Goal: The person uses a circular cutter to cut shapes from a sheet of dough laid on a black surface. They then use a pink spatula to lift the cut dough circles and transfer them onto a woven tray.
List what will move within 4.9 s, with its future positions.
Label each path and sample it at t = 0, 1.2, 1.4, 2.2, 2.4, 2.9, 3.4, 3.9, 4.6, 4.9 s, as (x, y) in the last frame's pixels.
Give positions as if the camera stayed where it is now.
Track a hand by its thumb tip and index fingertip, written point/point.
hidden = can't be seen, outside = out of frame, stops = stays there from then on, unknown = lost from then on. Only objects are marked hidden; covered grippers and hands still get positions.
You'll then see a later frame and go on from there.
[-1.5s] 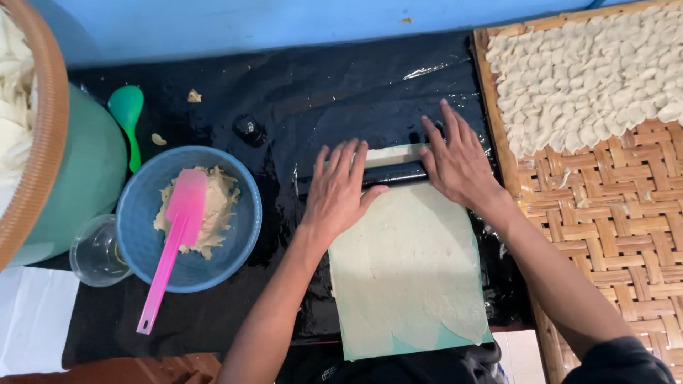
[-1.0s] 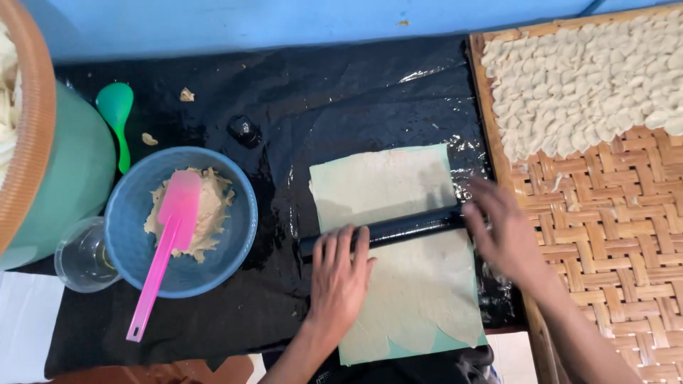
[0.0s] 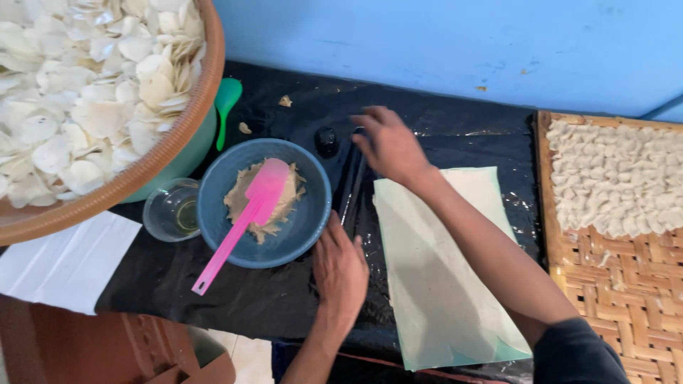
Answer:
black rolling pin: (348, 203) (335, 191) stops
small black round cutter: (327, 141) (396, 196) (389, 195) (392, 192) (421, 188) (412, 192) (412, 191) (445, 190) (435, 190) (433, 189)
left hand: (359, 238)/(332, 211) (372, 200)/(382, 180) (371, 202)/(379, 182) (373, 202)/(380, 177) (373, 202)/(382, 178) (373, 204)/(384, 181) stops
right hand: (358, 138)/(355, 116) (390, 211)/(404, 182) (385, 207)/(399, 184) (389, 200)/(403, 186) (412, 199)/(428, 179) (402, 200)/(421, 185) (403, 198)/(420, 185) (437, 199)/(457, 177) (426, 195)/(446, 187) (428, 193)/(449, 184)

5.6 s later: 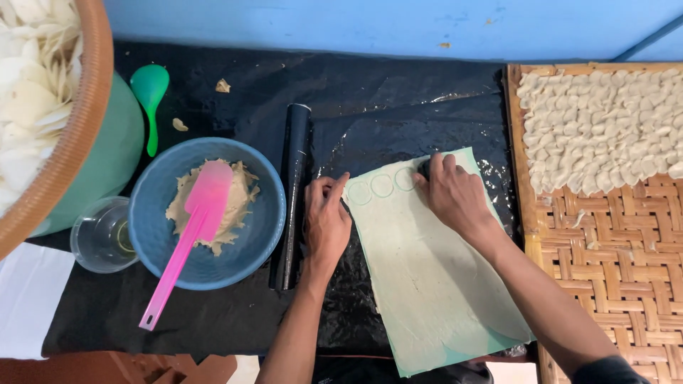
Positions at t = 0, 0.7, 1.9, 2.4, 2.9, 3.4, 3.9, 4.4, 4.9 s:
small black round cutter: (425, 169) (433, 165) (482, 155) (386, 211) (359, 216) (388, 202) (384, 204) (384, 204) (411, 198)
left hand: (337, 203)/(346, 175) (337, 202)/(346, 176) (337, 202)/(347, 176) (335, 200)/(341, 174) (329, 202)/(331, 175) stops
right hand: (414, 176)/(438, 166) (424, 174)/(444, 161) (468, 153)/(486, 156) (379, 221)/(395, 197) (353, 223)/(368, 207) (379, 213)/(394, 192) (374, 215)/(394, 195) (378, 211)/(395, 196) (403, 211)/(422, 192)

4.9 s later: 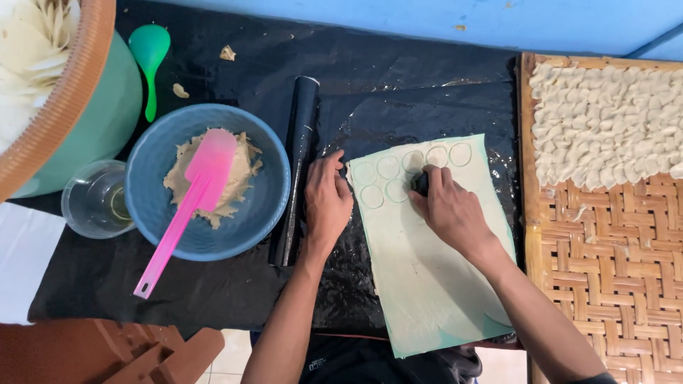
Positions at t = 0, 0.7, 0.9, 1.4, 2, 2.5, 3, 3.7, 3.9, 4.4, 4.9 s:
small black round cutter: (420, 182) (415, 180) (452, 172) (440, 178) (488, 174) (472, 174) (499, 166) (374, 220) (370, 219) (406, 212) (399, 211)
right hand: (411, 195)/(432, 177) (409, 187)/(433, 177) (440, 179)/(461, 164) (433, 180)/(459, 181) (478, 178)/(498, 164) (458, 179)/(486, 178) (481, 173)/(498, 171) (364, 231)/(386, 211) (363, 230)/(380, 205) (398, 221)/(417, 202) (388, 218)/(410, 207)

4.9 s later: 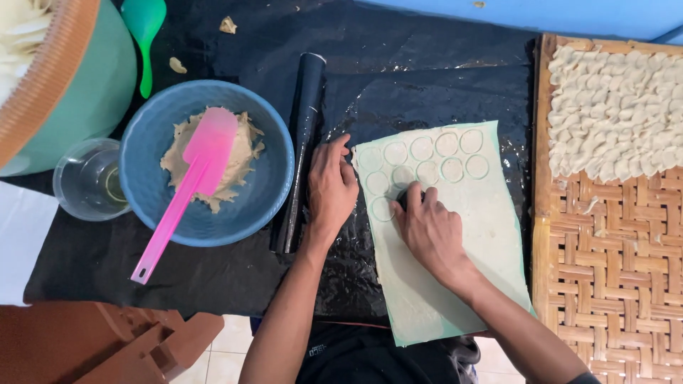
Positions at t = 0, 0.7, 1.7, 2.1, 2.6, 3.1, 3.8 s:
small black round cutter: (406, 199) (438, 194) (432, 198) (468, 198) (457, 194) (456, 194) (485, 196)
right hand: (394, 207)/(417, 196) (430, 200)/(450, 183) (420, 206)/(442, 191) (456, 203)/(479, 186) (447, 195)/(470, 194) (448, 199)/(468, 192) (473, 202)/(499, 197)

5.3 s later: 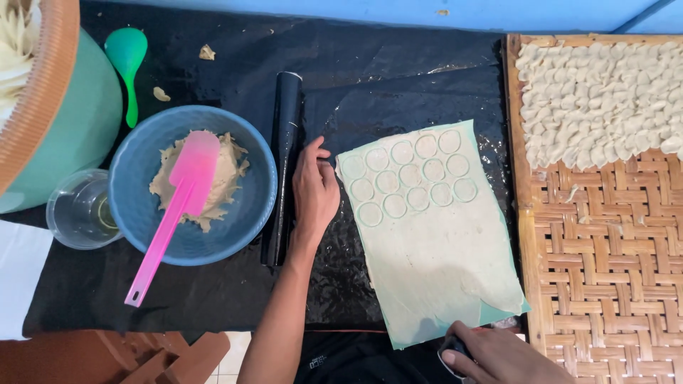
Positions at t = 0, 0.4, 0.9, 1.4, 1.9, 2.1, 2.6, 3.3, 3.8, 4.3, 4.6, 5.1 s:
small black round cutter: (452, 354) (446, 338) (442, 324) (425, 252) (434, 270) (434, 272) (432, 272) (430, 271) (430, 271) (431, 273) (432, 276) (438, 278)
pink spatula: (180, 205) (180, 205) (189, 203) (328, 210) (326, 210) (319, 211) (331, 225) (318, 198) (319, 184) (317, 181) (315, 240) (315, 183)
left hand: (323, 165)/(321, 139) (324, 172)/(315, 147) (194, 214)/(176, 204) (332, 219)/(324, 224) (329, 222)/(323, 225) (324, 226)/(318, 231) (335, 241)/(328, 242) (327, 208)/(320, 212) (325, 195)/(320, 200) (325, 192)/(320, 195) (319, 236)/(321, 239) (321, 181)/(333, 189)
right hand: (450, 349)/(460, 349) (443, 332)/(455, 324) (435, 321)/(446, 317) (416, 250)/(427, 245) (425, 265)/(437, 265) (428, 267)/(436, 266) (427, 267)/(434, 265) (426, 266)/(432, 264) (424, 266)/(432, 265) (425, 267)/(432, 267) (428, 270)/(435, 270) (433, 272)/(439, 274)

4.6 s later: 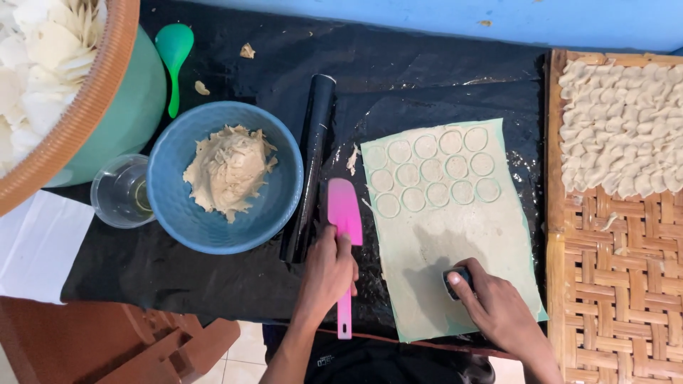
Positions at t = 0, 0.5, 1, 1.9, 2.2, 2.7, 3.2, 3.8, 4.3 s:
small black round cutter: (457, 282) (463, 285) (459, 279) (475, 292) (475, 292) (440, 231) (399, 217) (417, 211) (425, 217)
pink spatula: (345, 237) (347, 181) (198, 212) (347, 161) (356, 123) stops
left hand: (345, 233)/(346, 236) (350, 180)/(361, 188) (231, 222)/(208, 195) (368, 182)/(347, 148) (372, 156)/(368, 147) (374, 136)/(373, 133) stops
right hand: (453, 276)/(460, 276) (459, 278)/(464, 281) (458, 274)/(461, 273) (475, 284)/(476, 286) (474, 284)/(475, 284) (429, 239)/(453, 217) (387, 227)/(411, 211) (409, 217)/(429, 207) (415, 228)/(436, 207)

